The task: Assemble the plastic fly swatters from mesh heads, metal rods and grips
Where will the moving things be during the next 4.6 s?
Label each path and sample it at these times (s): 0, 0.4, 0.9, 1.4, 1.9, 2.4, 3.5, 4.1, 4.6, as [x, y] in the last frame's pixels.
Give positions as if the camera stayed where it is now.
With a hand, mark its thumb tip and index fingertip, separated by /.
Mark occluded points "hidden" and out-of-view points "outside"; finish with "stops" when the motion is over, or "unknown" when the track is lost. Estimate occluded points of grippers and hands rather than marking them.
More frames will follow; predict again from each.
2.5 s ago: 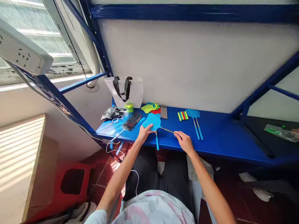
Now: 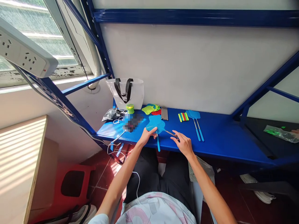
blue telescopic fly swatter: [165, 130] [165, 130] [164, 130] [162, 123] [166, 123] stops
left hand: [158, 127]/[156, 132] [158, 127]/[156, 134] [160, 129]/[160, 131] [155, 125]/[156, 122] [163, 134]/[164, 133] [160, 131]/[161, 128] [153, 130]/[153, 126] stops
right hand: [172, 137]/[171, 132] [172, 137]/[171, 134] [172, 136]/[170, 133] [172, 136]/[174, 140] [170, 137]/[171, 136] [172, 135]/[171, 134] [176, 135]/[175, 131] stops

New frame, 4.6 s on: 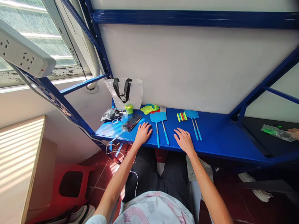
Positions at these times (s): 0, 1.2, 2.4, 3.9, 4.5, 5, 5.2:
blue telescopic fly swatter: [164, 124] [164, 124] [164, 124] [163, 124] [166, 124] [155, 125] [159, 128]
left hand: [152, 129]/[152, 126] [151, 129]/[152, 126] [151, 129]/[152, 126] [152, 129]/[152, 126] [152, 129]/[152, 126] [157, 124]/[161, 124] [162, 128]/[166, 129]
right hand: [175, 134]/[173, 130] [175, 134]/[173, 130] [175, 134]/[173, 130] [163, 140]/[160, 141] [172, 133]/[172, 134] [168, 135]/[167, 133] [166, 136]/[165, 134]

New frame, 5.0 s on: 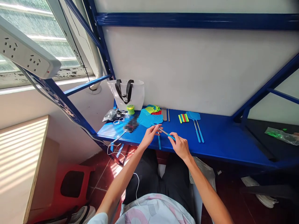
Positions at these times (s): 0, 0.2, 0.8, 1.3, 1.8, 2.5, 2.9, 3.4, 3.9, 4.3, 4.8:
blue telescopic fly swatter: [156, 126] [160, 130] [159, 129] [154, 127] [159, 127] [163, 126] [162, 125] [157, 128] [162, 130] [164, 132] [158, 128]
left hand: [158, 125]/[162, 125] [164, 129]/[167, 130] [161, 127]/[166, 131] [143, 117]/[146, 122] [129, 115]/[134, 119] [132, 115]/[136, 117] [132, 116]/[137, 118] [164, 128]/[168, 130] [167, 130]/[169, 127] [170, 133]/[174, 132] [158, 125]/[163, 127]
right hand: [169, 137]/[169, 135] [168, 137]/[167, 135] [168, 138]/[168, 142] [178, 139]/[180, 146] [202, 138]/[201, 143] [205, 136]/[203, 136] [202, 133]/[199, 133] [174, 135]/[170, 136] [171, 135]/[169, 136] [171, 136]/[168, 137] [171, 136]/[170, 138]

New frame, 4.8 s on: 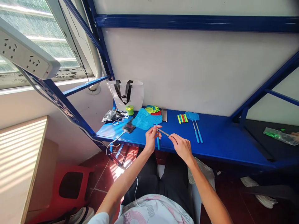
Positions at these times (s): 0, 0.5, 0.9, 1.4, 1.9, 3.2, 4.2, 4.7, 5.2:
blue telescopic fly swatter: [156, 128] [156, 125] [157, 126] [153, 127] [162, 131] [158, 131] [156, 125] [150, 127] [155, 128]
left hand: [157, 126]/[161, 128] [116, 114]/[122, 118] [118, 114]/[124, 117] [147, 121]/[152, 126] [169, 132]/[174, 133] [161, 129]/[165, 135] [120, 115]/[124, 117] [111, 114]/[117, 118] [152, 123]/[156, 127]
right hand: [170, 137]/[169, 139] [203, 133]/[200, 134] [208, 134]/[206, 135] [177, 136]/[174, 136] [171, 136]/[168, 137] [167, 138]/[167, 141] [207, 136]/[208, 136] [199, 138]/[199, 138] [178, 138]/[176, 138]

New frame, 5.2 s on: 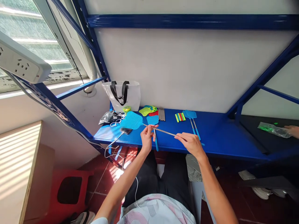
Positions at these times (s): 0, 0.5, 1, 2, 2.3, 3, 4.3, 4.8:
blue telescopic fly swatter: [153, 128] [158, 133] [156, 129] [147, 123] [153, 121] [166, 124] stops
blue telescopic fly swatter: [154, 129] [154, 129] [154, 129] [154, 129] [154, 129] [153, 129] [160, 131] [150, 127]
left hand: [150, 124]/[154, 127] [167, 134]/[171, 136] [158, 128]/[161, 131] [149, 122]/[152, 120] [156, 129]/[156, 128] [154, 133]/[156, 132] [162, 130]/[166, 134] [149, 123]/[153, 126]
right hand: [176, 136]/[174, 137] [169, 138]/[165, 137] [166, 138]/[161, 134] [160, 144]/[166, 151] [165, 139]/[170, 146] [169, 138]/[174, 145] [165, 137]/[163, 143] [165, 138]/[167, 146]

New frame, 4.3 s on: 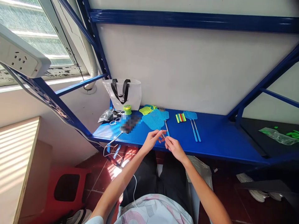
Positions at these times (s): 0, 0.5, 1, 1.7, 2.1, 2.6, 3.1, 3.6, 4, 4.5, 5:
blue telescopic fly swatter: [161, 132] [151, 127] [154, 128] [150, 126] [151, 128] [154, 128] [154, 132] [160, 131] [159, 131] [160, 131] [150, 125]
left hand: [163, 131]/[166, 134] [150, 123]/[153, 126] [152, 123]/[156, 127] [118, 114]/[124, 118] [123, 116]/[129, 121] [141, 119]/[147, 122] [166, 134]/[172, 138] [162, 128]/[165, 131] [163, 130]/[168, 133] [164, 131]/[169, 136] [141, 118]/[145, 124]
right hand: [165, 137]/[163, 144] [165, 139]/[167, 147] [172, 139]/[171, 141] [195, 140]/[193, 143] [192, 140]/[191, 141] [185, 139]/[184, 142] [169, 139]/[166, 141] [168, 136]/[166, 142] [167, 137]/[166, 144] [166, 137]/[164, 142] [179, 136]/[179, 142]

